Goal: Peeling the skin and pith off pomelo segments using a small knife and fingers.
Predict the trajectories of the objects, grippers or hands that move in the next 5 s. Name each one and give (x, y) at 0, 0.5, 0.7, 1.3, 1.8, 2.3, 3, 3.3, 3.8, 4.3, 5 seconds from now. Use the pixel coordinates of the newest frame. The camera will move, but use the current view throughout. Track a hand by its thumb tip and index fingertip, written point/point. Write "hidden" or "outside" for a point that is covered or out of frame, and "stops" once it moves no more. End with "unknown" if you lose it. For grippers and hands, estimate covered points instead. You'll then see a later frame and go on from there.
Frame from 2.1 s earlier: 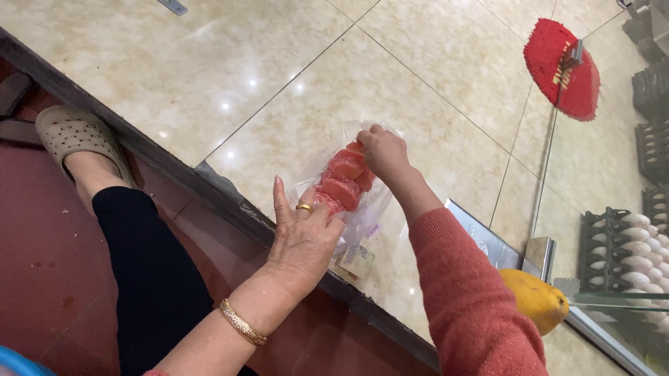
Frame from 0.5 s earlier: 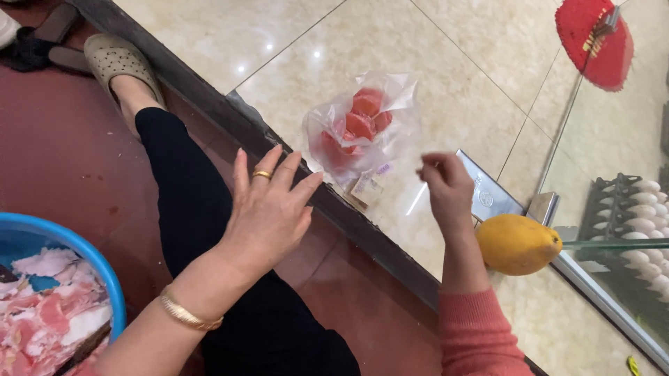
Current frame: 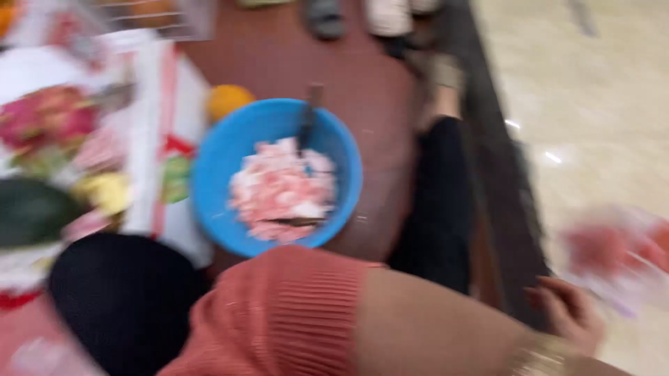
peeled pink pomelo: (102, 149) (102, 149) (102, 149) (93, 175) (122, 149) (194, 137) (216, 163) (212, 162) (229, 169) (232, 172) (233, 174)
right hand: (528, 292)/(529, 280) (325, 233)/(322, 217) (235, 221)/(229, 217) (20, 207)/(10, 161) (22, 165)/(17, 148) (116, 119)/(111, 146) (181, 165)/(186, 166) (173, 172)/(174, 164) (193, 197)/(181, 156) (192, 183)/(176, 143) (195, 162)/(202, 153)

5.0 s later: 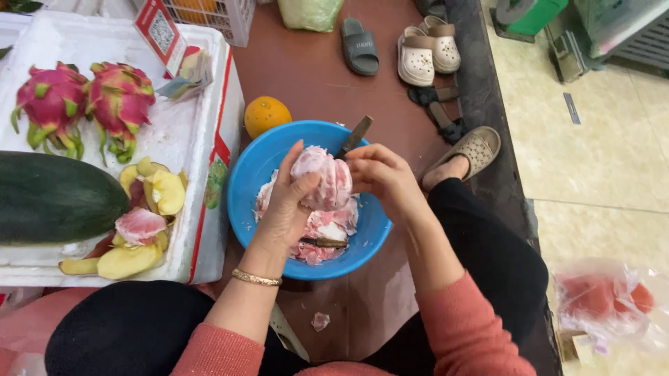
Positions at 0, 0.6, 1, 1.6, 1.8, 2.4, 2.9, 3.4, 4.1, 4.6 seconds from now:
peeled pink pomelo: (322, 179) (317, 180) (323, 181) (327, 185) (327, 182) (330, 187) (289, 184) (269, 168) (284, 170) (295, 181)
left hand: (323, 174)/(305, 139) (315, 178)/(301, 153) (306, 165)/(316, 157) (301, 164)/(314, 164) (302, 164)/(320, 158) (305, 164)/(314, 152) (272, 172)/(272, 159) (239, 158)/(242, 156) (286, 159)/(262, 149) (268, 157)/(274, 167)
right hand: (351, 168)/(349, 158) (341, 199)/(338, 163) (346, 186)/(340, 156) (354, 180)/(343, 158) (340, 182)/(340, 155) (342, 175)/(339, 160) (329, 196)/(335, 193) (330, 185)/(336, 176) (304, 181)/(302, 148) (314, 209)/(309, 153)

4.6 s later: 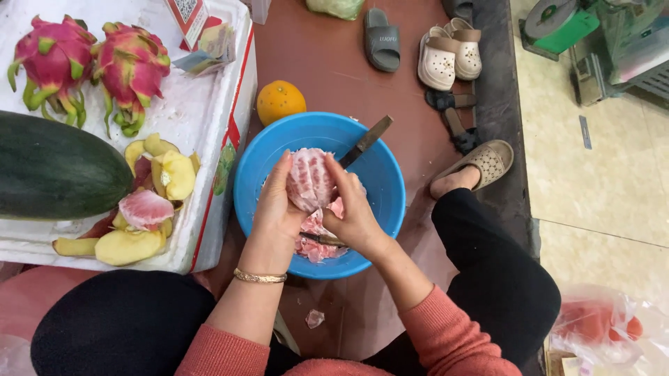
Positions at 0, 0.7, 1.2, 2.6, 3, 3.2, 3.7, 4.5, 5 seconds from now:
peeled pink pomelo: (310, 179) (325, 179) (331, 178) (321, 181) (331, 188) (304, 197) (295, 183) (297, 179) (307, 172)
left hand: (285, 150)/(289, 161) (331, 182)/(324, 160) (315, 164)/(313, 159) (299, 153)/(295, 161) (305, 161)/(310, 169) (291, 163)/(302, 184) (291, 166)/(288, 162) (276, 156)/(284, 155) (293, 163)/(294, 153)
right hand: (326, 210)/(329, 152) (357, 184)/(350, 176) (343, 173)/(345, 153) (352, 151)/(356, 134) (340, 168)/(341, 170) (375, 167)/(383, 180) (332, 174)/(323, 172) (325, 172)/(314, 164) (327, 181)/(312, 164)

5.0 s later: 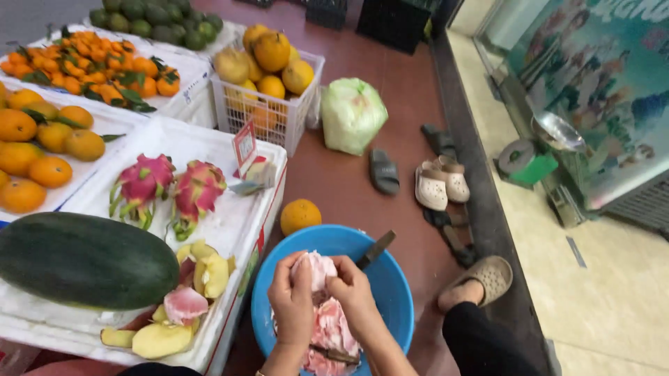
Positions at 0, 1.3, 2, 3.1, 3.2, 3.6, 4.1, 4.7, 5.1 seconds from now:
peeled pink pomelo: (315, 275) (317, 288) (307, 279) (319, 287) (317, 288) (332, 286) (339, 280) (341, 287) (339, 289)
left hand: (304, 267)/(306, 258) (311, 269)/(315, 263) (289, 255)/(291, 256) (298, 265)/(307, 272) (298, 266)/(307, 272) (322, 265)/(325, 267) (333, 271)/(336, 266) (338, 284)/(347, 274) (342, 281)/(337, 267)
right hand: (331, 284)/(319, 268) (332, 270)/(332, 266) (313, 301)/(320, 258) (327, 271)/(325, 261) (329, 270)/(325, 260) (341, 269)/(347, 249) (341, 287)/(344, 261) (347, 287)/(359, 253) (348, 292)/(365, 247)

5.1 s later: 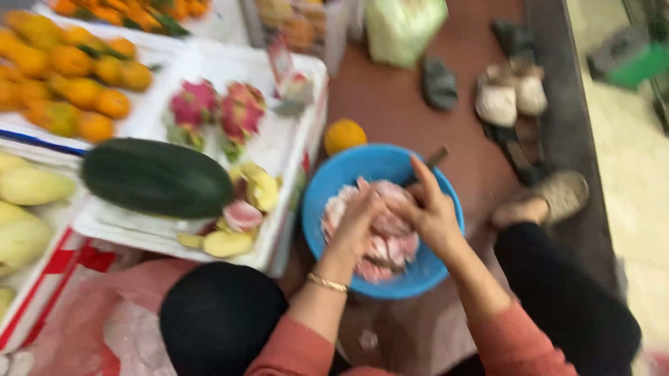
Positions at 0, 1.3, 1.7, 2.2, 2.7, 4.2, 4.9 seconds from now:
peeled pink pomelo: (387, 207) (376, 196) (373, 201) (371, 211) stops
left hand: (389, 198)/(384, 186) (372, 187)/(359, 174) (361, 191)/(360, 182) (360, 193)/(371, 190) (360, 193)/(365, 201) (365, 184)/(372, 197) (359, 187)/(369, 193)
right hand: (396, 209)/(414, 164) (393, 220)/(403, 221) (387, 205)/(388, 188) (376, 210)/(373, 195) (373, 222)/(373, 198) (383, 224)/(381, 188) (405, 188)/(394, 185)

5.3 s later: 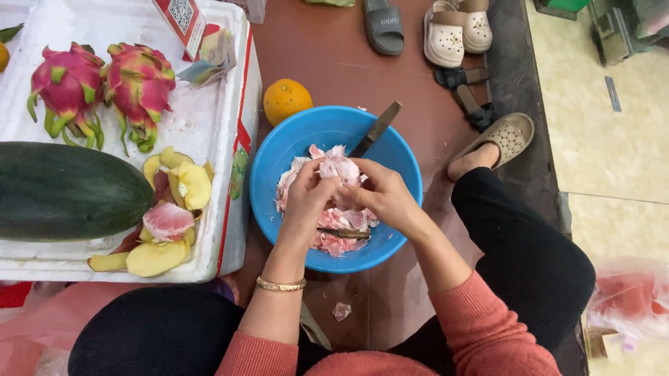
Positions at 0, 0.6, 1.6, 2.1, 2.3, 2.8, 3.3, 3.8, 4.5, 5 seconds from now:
peeled pink pomelo: (338, 175) (336, 178) (340, 177) (285, 179) (281, 178) (274, 176) (282, 166) (322, 177) (355, 219) (360, 224)
small pointed knife with wooden handle: (343, 233) (343, 233) (343, 233) (343, 233) (343, 233) (328, 224) (370, 207) (415, 197) (444, 183) (425, 195)
left hand: (341, 176)/(333, 157) (348, 193)/(335, 162) (327, 171)/(320, 160) (269, 158)/(272, 154) (264, 158)/(268, 153) (258, 159)/(263, 151) (266, 129)/(274, 132) (334, 160)/(320, 145) (372, 184)/(373, 187) (396, 204)/(389, 192)
right hand: (340, 193)/(343, 163) (350, 205)/(337, 158) (350, 157)/(345, 147) (336, 191)/(342, 184) (338, 231)/(341, 231) (341, 238)/(340, 230) (354, 213)/(355, 200) (364, 197)/(372, 183) (373, 193)/(386, 163) (398, 196)/(372, 167)

